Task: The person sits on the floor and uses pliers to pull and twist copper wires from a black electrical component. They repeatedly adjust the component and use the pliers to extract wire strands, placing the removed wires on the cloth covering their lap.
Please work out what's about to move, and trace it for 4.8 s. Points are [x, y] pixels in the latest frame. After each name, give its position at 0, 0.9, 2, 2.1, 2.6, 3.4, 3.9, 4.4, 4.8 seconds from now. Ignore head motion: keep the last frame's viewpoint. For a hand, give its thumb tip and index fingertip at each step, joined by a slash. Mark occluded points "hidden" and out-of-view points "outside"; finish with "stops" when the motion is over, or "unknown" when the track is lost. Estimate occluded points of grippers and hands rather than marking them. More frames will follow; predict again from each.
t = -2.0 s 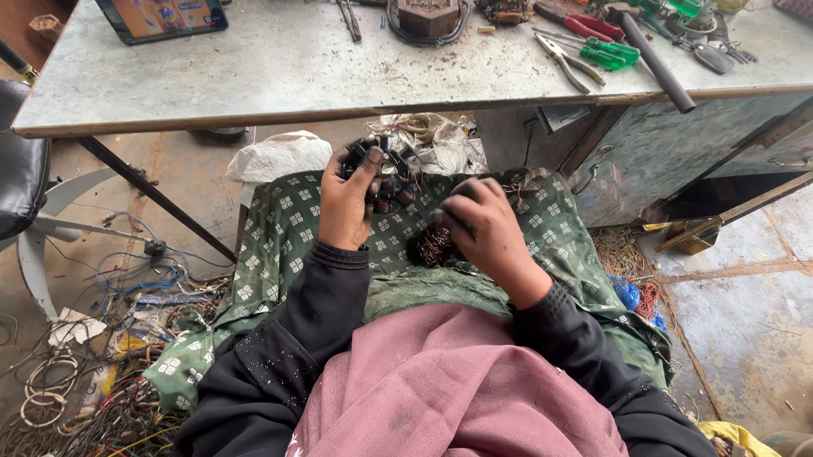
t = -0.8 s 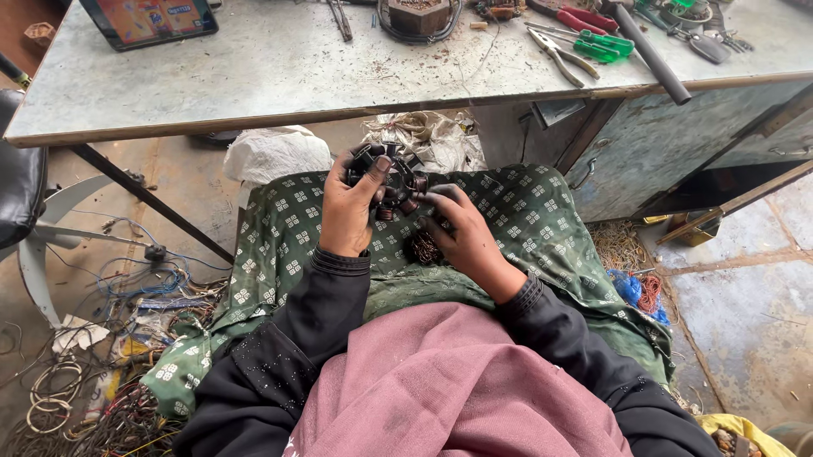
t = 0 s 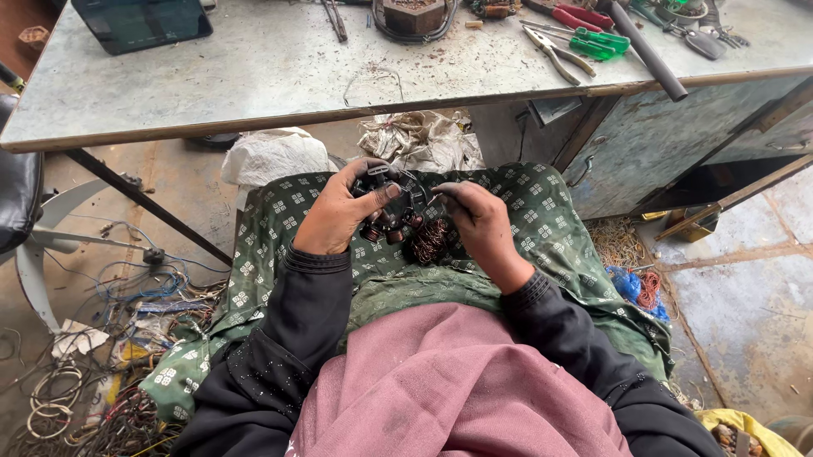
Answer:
black stator with copper coils: [391, 201] [394, 183] [372, 185] [378, 180] [396, 192] [373, 203] [377, 181] [394, 185] [387, 183]
left hand: [394, 189]/[393, 170] [404, 182]/[387, 150] [353, 153]/[360, 165] [356, 156]/[359, 165] [388, 162]/[397, 175] [375, 192]/[370, 174] [375, 168]/[363, 152] [391, 172]/[380, 155] [382, 166]/[372, 150]
right hand: [444, 201]/[438, 189] [455, 209]/[450, 195] [446, 236]/[434, 217] [443, 228]/[436, 202] [448, 201]/[441, 187] [463, 206]/[456, 186] [441, 227]/[436, 198] [426, 215]/[422, 199] [437, 223]/[428, 200]

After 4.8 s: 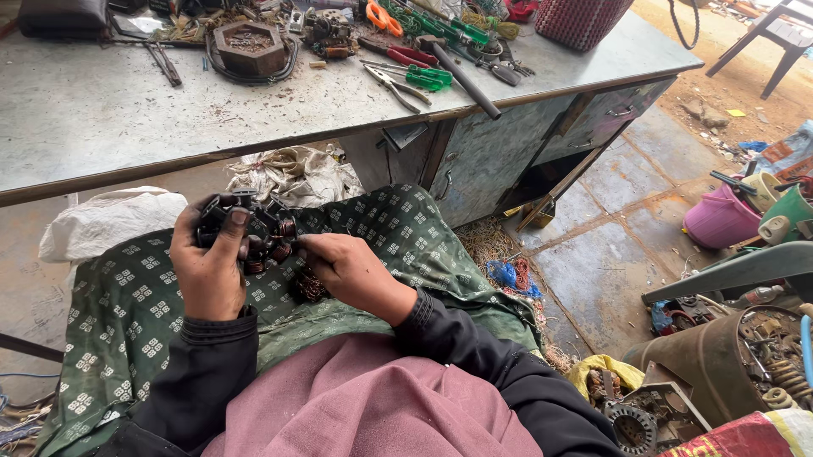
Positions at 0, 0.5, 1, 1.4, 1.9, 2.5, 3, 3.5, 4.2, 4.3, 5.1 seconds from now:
black stator with copper coils: [248, 231] [264, 248] [263, 221] [272, 238] [272, 236] [284, 243] [279, 232] [258, 229] [268, 231] [272, 232] [257, 226]
left hand: [237, 215]/[223, 201] [249, 227]/[251, 214] [261, 207]/[248, 194] [268, 217]/[274, 204] [255, 223]/[262, 198] [270, 223]/[278, 202] [246, 205]/[258, 204] [266, 219]/[252, 200] [264, 217]/[249, 198] [257, 214]/[248, 197] [258, 208]/[242, 196]
right hand: [312, 260]/[298, 240] [324, 254]/[307, 233] [318, 253]/[309, 241] [332, 247]/[322, 237] [316, 269]/[313, 230] [325, 280]/[332, 250] [321, 257]/[328, 255] [340, 234]/[348, 235] [319, 243]/[305, 213] [321, 245]/[312, 218] [317, 262]/[313, 251]

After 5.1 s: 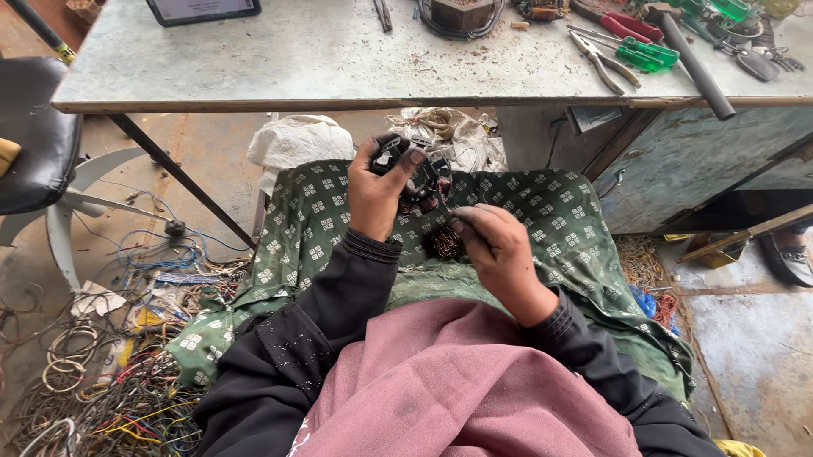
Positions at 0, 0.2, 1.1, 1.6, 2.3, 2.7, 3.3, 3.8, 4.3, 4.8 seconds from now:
black stator with copper coils: [412, 174] [414, 175] [381, 164] [400, 167] [432, 202] [430, 199] [426, 202] [420, 196] stops
left hand: [418, 157]/[405, 143] [425, 167]/[413, 147] [394, 157]/[374, 138] [414, 153]/[393, 136] [425, 167]/[423, 159] [432, 179]/[425, 160] [441, 215]/[434, 179] [437, 204]/[426, 170] [431, 195]/[420, 170] [410, 169]/[408, 150]
right hand: [457, 224]/[457, 212] [480, 212]/[478, 204] [491, 191]/[489, 183] [452, 223]/[439, 184] [475, 210]/[474, 197] [480, 214]/[473, 193] [455, 239]/[461, 215] [444, 231]/[464, 229] [451, 234]/[458, 220] [467, 219]/[456, 199]

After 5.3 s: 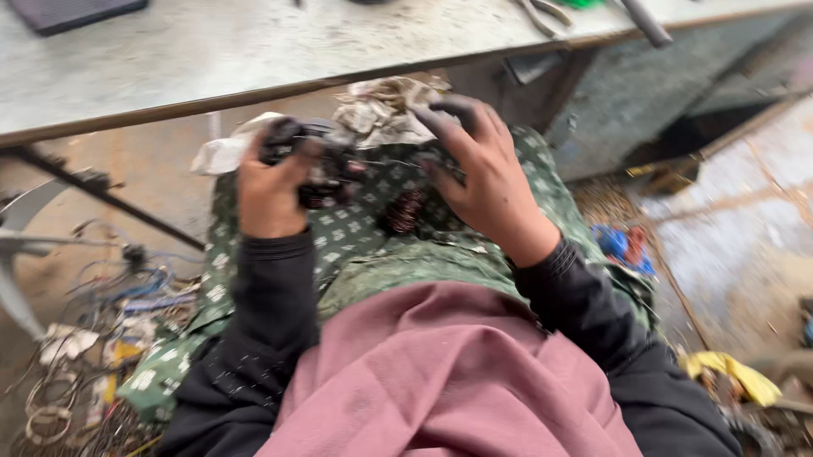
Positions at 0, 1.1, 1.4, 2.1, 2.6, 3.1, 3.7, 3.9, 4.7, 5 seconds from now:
black stator with copper coils: [313, 163] [327, 151] [319, 150] [321, 167] [318, 158] [326, 169] [324, 171] [324, 171] [333, 173] [325, 169]
metal long-nose pliers: [540, 10] [540, 10] [540, 10] [523, 16] [530, 28] [533, 42] [555, 15] [549, 26] outside [481, 99]
green-handled screwdriver: [582, 3] [582, 3] [582, 3] [556, 0] outside [557, 14] [552, 21] [532, 23] [542, 3] [542, 3]
left hand: [310, 150]/[299, 131] [327, 133]/[314, 116] [323, 138]/[305, 120] [336, 158]/[320, 144] [333, 150]/[315, 141] [336, 153]/[321, 140] [330, 155]/[317, 146] [328, 155]/[314, 144] [338, 159]/[322, 146] [329, 158]/[310, 142]
right hand: [426, 167]/[420, 118] [382, 266]/[370, 261] [546, 53]/[546, 42] [549, 9]/[544, 6] [559, 44]/[552, 17] [549, 62]/[544, 51] [567, 42]/[561, 17] [566, 58]/[560, 39] [533, 24]/[529, 1] [495, 130]/[483, 108]

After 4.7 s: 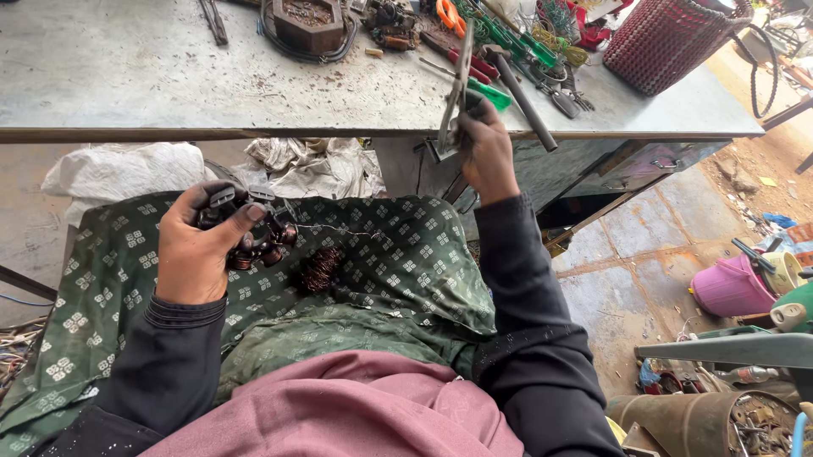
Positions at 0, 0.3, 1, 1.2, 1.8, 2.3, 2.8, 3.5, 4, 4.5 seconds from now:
black stator with copper coils: [248, 225] [240, 222] [237, 235] [234, 236] [241, 240] [240, 241] [243, 241] [248, 249] [243, 245] [254, 236]
metal long-nose pliers: [457, 86] [417, 176] [366, 304] [355, 313] [360, 293] [357, 296] [352, 299] [347, 313] [341, 380] [357, 322]
left hand: [257, 211]/[239, 193] [248, 211]/[225, 189] [245, 222]/[221, 198] [244, 224]/[222, 202] [248, 229]/[230, 204] [249, 228]/[231, 204] [253, 229]/[237, 203] [261, 235]/[246, 214] [250, 229]/[233, 207] [261, 224]/[244, 198]
right hand: [462, 113]/[460, 92] [425, 204]/[416, 182] [370, 337]/[362, 294] [359, 344]/[351, 303] [360, 318]/[356, 284] [359, 322]/[354, 285] [355, 329]/[351, 289] [351, 349]/[347, 304] [365, 418]/[332, 360] [367, 358]/[354, 307]

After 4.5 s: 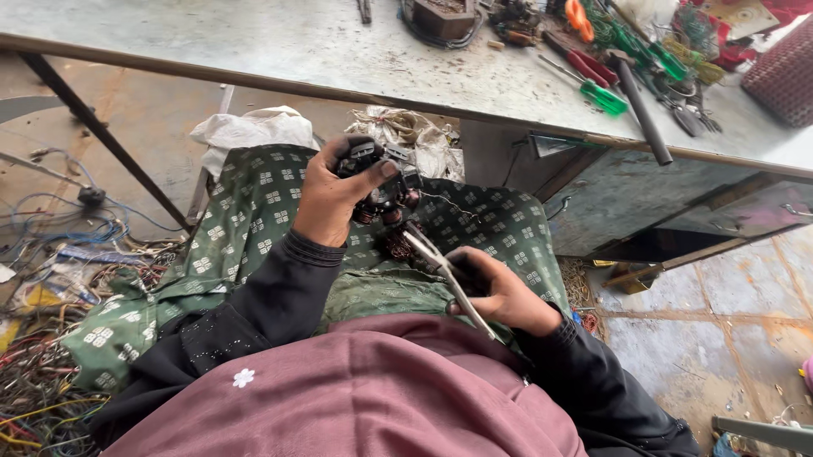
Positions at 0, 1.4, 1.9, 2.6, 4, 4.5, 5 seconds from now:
black stator with copper coils: [379, 180] [391, 192] stops
metal long-nose pliers: [447, 277] [466, 245] [463, 265] [460, 262] [442, 259] [461, 241] [454, 248]
left hand: [389, 169]/[376, 146] [403, 198]/[395, 168] [410, 199]/[399, 171] [407, 199]/[399, 169] [407, 185]/[396, 165] [411, 187]/[395, 164] [415, 191]/[397, 169]
right hand: [448, 313]/[442, 267] [488, 284]/[447, 256] [503, 280]/[439, 257] [475, 292]/[448, 251] [468, 292]/[448, 245] [472, 276]/[470, 230] [482, 291]/[466, 233]

